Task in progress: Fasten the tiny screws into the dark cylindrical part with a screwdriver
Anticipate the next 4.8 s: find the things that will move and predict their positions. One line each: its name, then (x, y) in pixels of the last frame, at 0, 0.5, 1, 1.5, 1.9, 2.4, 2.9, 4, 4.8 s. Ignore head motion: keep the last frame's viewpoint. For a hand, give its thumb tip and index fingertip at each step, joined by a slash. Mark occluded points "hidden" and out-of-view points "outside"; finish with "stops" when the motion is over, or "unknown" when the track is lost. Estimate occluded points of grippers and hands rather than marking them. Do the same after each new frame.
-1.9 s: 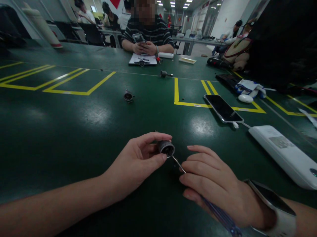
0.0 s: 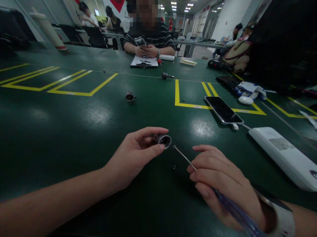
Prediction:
dark cylindrical part: (164, 141) (165, 148) (163, 150) (163, 149) (163, 148) (165, 143) (163, 139) (166, 145) (165, 149)
purple-handled screwdriver: (218, 196) (203, 199) (203, 204) (201, 206) (196, 207) (228, 179) (215, 163) (209, 195) (205, 197)
left hand: (167, 147)/(169, 132) (169, 153)/(172, 142) (166, 150)/(171, 143) (166, 150)/(172, 143) (166, 151)/(172, 141) (171, 154)/(168, 134) (169, 148)/(164, 132) (170, 150)/(172, 136) (166, 148)/(174, 141)
right hand: (195, 184)/(189, 185) (183, 187)/(179, 185) (182, 190)/(177, 188) (180, 189)/(175, 185) (179, 188)/(173, 183) (200, 172)/(191, 179) (194, 160)/(194, 178) (188, 186)/(181, 182) (184, 189)/(177, 185)

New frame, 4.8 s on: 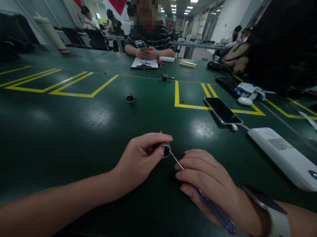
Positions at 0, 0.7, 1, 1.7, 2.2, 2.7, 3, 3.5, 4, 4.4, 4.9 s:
dark cylindrical part: (164, 149) (152, 116) (152, 118) (153, 129) (152, 125) (152, 125) (153, 127) (152, 126) (153, 129) (152, 126) (152, 124)
purple-handled screwdriver: (203, 196) (193, 120) (184, 125) (183, 126) (178, 132) (177, 125) (181, 129) (177, 125) (178, 126) (179, 127) (177, 130)
left hand: (166, 148)/(173, 141) (162, 121)/(154, 114) (161, 124)/(155, 120) (160, 126)/(155, 129) (159, 122)/(154, 126) (160, 124)/(154, 127) (158, 123)/(154, 128) (160, 125)/(155, 127) (152, 125)/(153, 129) (149, 124)/(152, 127) (158, 125)/(155, 125)
right hand: (182, 188)/(176, 183) (179, 114)/(175, 117) (172, 123)/(171, 129) (174, 122)/(170, 132) (168, 128)/(164, 135) (174, 119)/(168, 126) (171, 124)/(166, 133) (175, 119)/(169, 127) (175, 119)/(172, 127) (175, 121)/(172, 130) (166, 127)/(160, 133)

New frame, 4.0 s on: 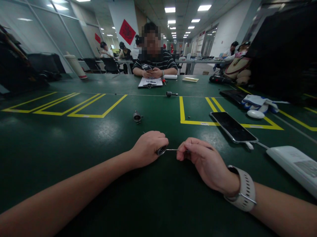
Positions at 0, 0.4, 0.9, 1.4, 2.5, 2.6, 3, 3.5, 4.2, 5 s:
purple-handled screwdriver: (188, 151) (189, 152) (187, 157) (188, 159) (185, 150) (187, 150) (189, 151) (188, 156) (189, 150) (189, 151)
right hand: (184, 144)/(181, 153) (184, 145)/(182, 156) (176, 154)/(169, 159) (176, 154)/(173, 162) (181, 142)/(177, 154) (180, 143)/(176, 155) (184, 145)/(180, 157) (177, 150)/(171, 160) (181, 143)/(176, 155) (180, 143)/(175, 155)

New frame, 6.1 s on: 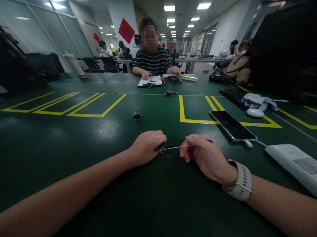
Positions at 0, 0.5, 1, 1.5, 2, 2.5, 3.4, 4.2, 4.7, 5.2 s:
dark cylindrical part: (160, 147) (156, 132) (144, 122) (160, 132) (173, 152) (174, 153) (176, 156) (176, 159) (176, 160) (175, 152)
purple-handled screwdriver: (188, 146) (184, 145) (163, 182) (218, 180) (230, 170) (239, 219) (212, 205) (210, 212) (209, 213) (232, 177)
tiny dark screw: hidden (167, 149) (174, 159) (183, 171) (195, 187) (195, 184) hidden hidden hidden hidden
tiny dark screw: (163, 154) (163, 154) (163, 154) (163, 154) (163, 154) (163, 154) hidden hidden hidden (189, 180)
left hand: (159, 145)/(162, 148) (161, 134)/(159, 129) (152, 123)/(149, 116) (168, 137)/(164, 124) (177, 161)/(180, 143) (177, 162)/(180, 145) (180, 164)/(181, 149) (179, 162)/(184, 152) (180, 163)/(184, 153) (180, 163)/(177, 143)
right hand: (185, 137)/(185, 150) (176, 146)/(170, 140) (159, 185)/(148, 183) (204, 181)/(190, 174) (210, 159)/(215, 183) (204, 196)/(217, 219) (197, 201)/(184, 186) (195, 203)/(182, 188) (195, 203)/(181, 192) (209, 164)/(213, 185)

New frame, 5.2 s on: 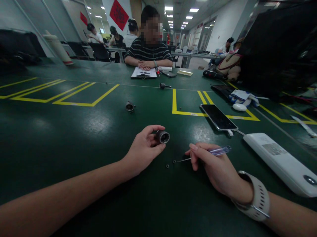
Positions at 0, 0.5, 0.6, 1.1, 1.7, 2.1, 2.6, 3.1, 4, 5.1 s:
dark cylindrical part: (163, 137) (163, 134) (162, 134) (167, 140) (165, 144) (165, 144) (163, 135) (165, 134) (164, 136) (157, 131)
purple-handled screwdriver: (208, 153) (195, 184) (194, 180) (192, 177) (191, 180) (191, 182) (205, 161) (209, 178) (196, 164) (186, 171)
tiny dark screw: (174, 161) (170, 153) (170, 147) hidden hidden hidden hidden hidden hidden hidden
tiny dark screw: (167, 166) (167, 166) (167, 166) (167, 166) (167, 166) (167, 166) (167, 166) (171, 168) (164, 155) (159, 145)
left hand: (167, 146)/(165, 129) (167, 140)/(165, 126) (166, 140)/(165, 126) (169, 146)/(171, 134) (167, 145)/(172, 138) (165, 143)/(172, 136) (167, 143)/(164, 128) (168, 137)/(165, 127) (166, 141)/(164, 128) (161, 134)/(160, 121)
right hand: (190, 144)/(193, 162) (179, 174)/(180, 183) (178, 171)/(176, 174) (180, 177)/(171, 165) (179, 177)/(170, 165) (178, 177)/(167, 165) (189, 154)/(185, 174) (184, 166)/(189, 190) (180, 159)/(178, 166) (172, 164)/(169, 172)

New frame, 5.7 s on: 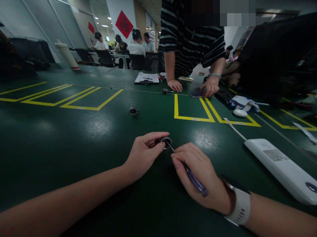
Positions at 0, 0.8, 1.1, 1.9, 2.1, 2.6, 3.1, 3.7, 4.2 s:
dark cylindrical part: (165, 143) (165, 144) (164, 144) (165, 145) (165, 145) (164, 144) (165, 145) (161, 138) (155, 128)
purple-handled screwdriver: (189, 173) (185, 178) (185, 178) (185, 181) (186, 181) (186, 181) (186, 181) (193, 164) (183, 132)
left hand: (166, 144)/(170, 134) (164, 143)/(170, 134) (163, 142)/(169, 134) (163, 143)/(171, 137) (163, 143)/(170, 136) (163, 143)/(169, 135) (164, 143)/(170, 136) (162, 145)/(167, 131) (162, 131)/(158, 127)
right hand: (176, 164)/(170, 163) (171, 167)/(167, 168) (172, 167)/(167, 168) (173, 166)/(166, 170) (172, 168)/(166, 170) (173, 167)/(166, 169) (173, 168)/(167, 170) (179, 156)/(173, 160) (170, 129)/(171, 133)

